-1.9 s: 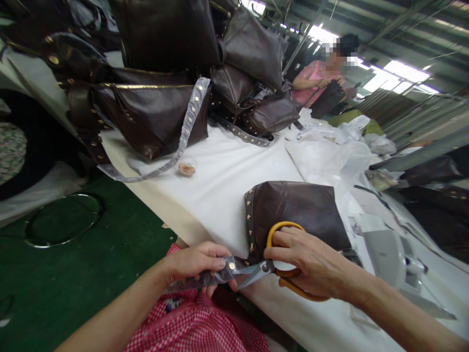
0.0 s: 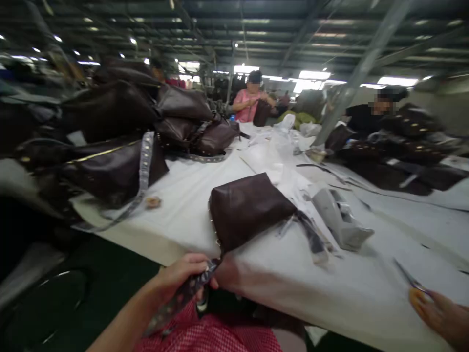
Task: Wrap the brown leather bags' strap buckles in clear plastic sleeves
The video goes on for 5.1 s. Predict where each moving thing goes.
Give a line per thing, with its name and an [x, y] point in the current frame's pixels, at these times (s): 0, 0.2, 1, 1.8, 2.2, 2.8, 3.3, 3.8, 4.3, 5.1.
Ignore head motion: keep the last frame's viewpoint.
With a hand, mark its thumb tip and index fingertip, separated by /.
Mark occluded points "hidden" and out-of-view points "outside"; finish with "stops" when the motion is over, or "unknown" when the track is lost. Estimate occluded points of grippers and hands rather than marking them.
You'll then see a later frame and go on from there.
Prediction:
brown leather bag with studded strap: [249, 211] [248, 211] [250, 196] [253, 197] [253, 197] [252, 202] [248, 206] [243, 205] [244, 208] [251, 197]
left hand: [210, 267]/[210, 274] [210, 268]/[209, 276] [191, 254]/[197, 246] [198, 238]/[193, 250] [212, 235]/[207, 246] [212, 254]/[213, 241] [220, 268]/[215, 257] [217, 265]/[215, 254] [219, 259]/[222, 265] [230, 242]/[229, 246]

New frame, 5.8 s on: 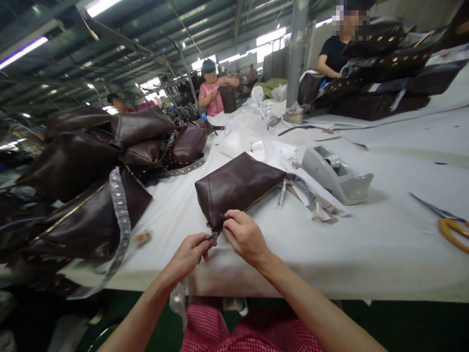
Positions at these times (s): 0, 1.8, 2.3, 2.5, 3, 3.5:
brown leather bag with studded strap: [236, 187] [233, 189] [218, 197] [220, 200] [218, 191] [216, 192]
left hand: [214, 241]/[215, 249] [189, 328]/[193, 332] [198, 251]/[205, 255] [192, 226]/[199, 230] [184, 216]/[186, 224] [233, 258]/[252, 240]

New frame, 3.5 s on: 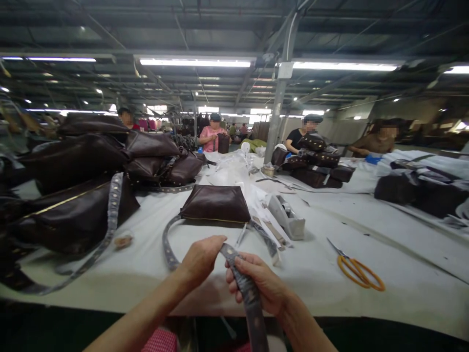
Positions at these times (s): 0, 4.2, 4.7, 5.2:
left hand: [216, 253]/[230, 243] [204, 304]/[225, 291] [166, 307]/[174, 313] [168, 292]/[172, 294]

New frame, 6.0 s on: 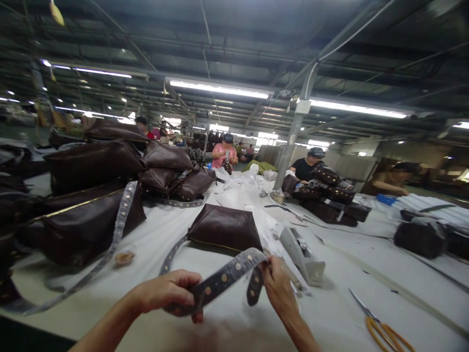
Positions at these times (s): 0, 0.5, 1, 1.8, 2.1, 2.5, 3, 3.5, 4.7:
brown leather bag with studded strap: [224, 230] [224, 229] [226, 228] [225, 230] [226, 229] [229, 227] [230, 228] [230, 228] [235, 229]
left hand: [192, 308]/[202, 305] [245, 286]/[244, 289] [246, 284]/[251, 288] [243, 290]/[246, 292] [219, 239]/[225, 254] [249, 270]/[246, 263] [260, 256]/[255, 270] [270, 277]/[266, 283] [265, 295]/[261, 303]
right hand: [264, 262]/[262, 268] [257, 244]/[255, 250] [254, 283]/[252, 263] [249, 303]/[235, 291] [253, 306]/[241, 298] [275, 276]/[260, 269] [269, 266]/[262, 267] [269, 268]/[266, 273] [276, 295]/[269, 287]

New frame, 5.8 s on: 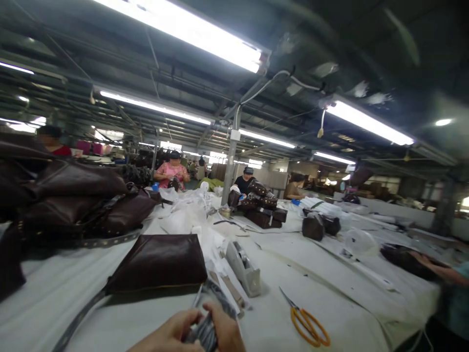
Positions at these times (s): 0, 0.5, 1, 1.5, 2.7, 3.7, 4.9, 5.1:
left hand: outside/[210, 334] outside/[212, 339] [211, 339]/[207, 324] outside/[214, 334] outside/[210, 333] outside/[204, 348] outside/[193, 351] [192, 351]/[192, 347]

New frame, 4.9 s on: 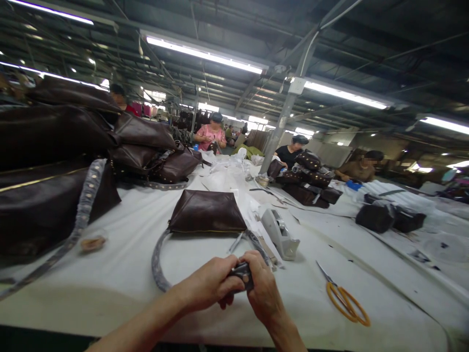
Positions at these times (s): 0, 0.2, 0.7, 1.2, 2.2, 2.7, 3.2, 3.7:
left hand: [239, 285]/[239, 284] [238, 283]/[237, 280] [234, 271]/[232, 274] [230, 266]/[230, 264] [221, 255]/[224, 256] [221, 247]/[218, 258] [214, 258]/[213, 260] [216, 252]/[220, 252]
right hand: [246, 274]/[240, 268] [248, 275]/[245, 263] [237, 264]/[228, 251] [233, 253]/[234, 249] [228, 250]/[227, 242] [225, 252]/[215, 238] [222, 254]/[219, 243] [217, 250]/[220, 242]

